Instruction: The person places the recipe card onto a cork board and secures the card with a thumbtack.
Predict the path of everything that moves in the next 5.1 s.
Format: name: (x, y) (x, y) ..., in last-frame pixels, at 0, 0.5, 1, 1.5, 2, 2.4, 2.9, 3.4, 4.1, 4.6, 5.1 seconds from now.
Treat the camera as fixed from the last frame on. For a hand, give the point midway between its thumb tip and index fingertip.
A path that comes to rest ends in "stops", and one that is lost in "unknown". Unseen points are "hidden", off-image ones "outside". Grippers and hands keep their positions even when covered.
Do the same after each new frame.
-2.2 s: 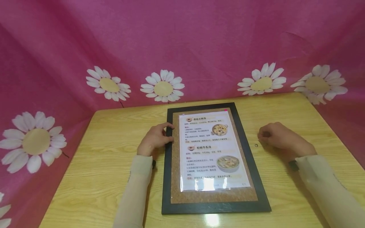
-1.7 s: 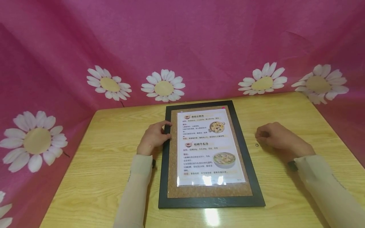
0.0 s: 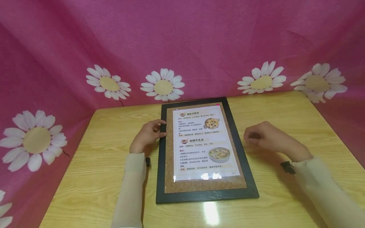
pale pink thumbtack: (245, 141) (237, 157) (234, 172) (236, 176) (236, 178) (236, 178) (238, 178) stops
right hand: (247, 141) (238, 155) (237, 170) (240, 173) (241, 175) (241, 174) stops

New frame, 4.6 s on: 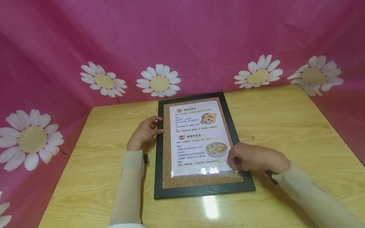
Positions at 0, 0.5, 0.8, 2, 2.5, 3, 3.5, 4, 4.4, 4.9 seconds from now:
right hand: (237, 166) (237, 166) (237, 165) (251, 136) (253, 132) (252, 134) (250, 138) (251, 140) (253, 141) (254, 142)

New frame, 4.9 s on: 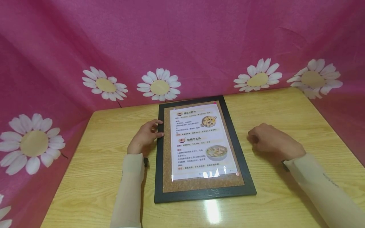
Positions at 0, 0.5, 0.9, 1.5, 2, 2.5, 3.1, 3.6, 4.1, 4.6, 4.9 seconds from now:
blue thumbtack: (249, 139) (249, 142) (247, 140) (245, 139) (245, 138) (243, 140) (228, 153) (208, 159) (185, 171) (171, 182) (171, 183)
right hand: (254, 146) (255, 146) (248, 141) (246, 139) (246, 139) (244, 140) (231, 152) (212, 158) (190, 167) (176, 179) (175, 180)

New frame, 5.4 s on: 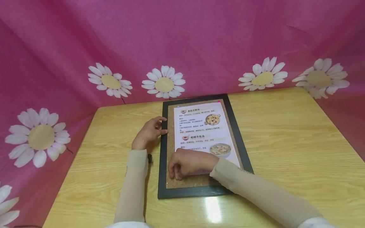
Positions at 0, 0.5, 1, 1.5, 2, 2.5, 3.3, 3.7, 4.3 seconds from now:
right hand: (178, 175) (178, 175) (180, 174) (181, 173) (183, 172) (182, 171) (182, 171) (182, 164) (204, 136)

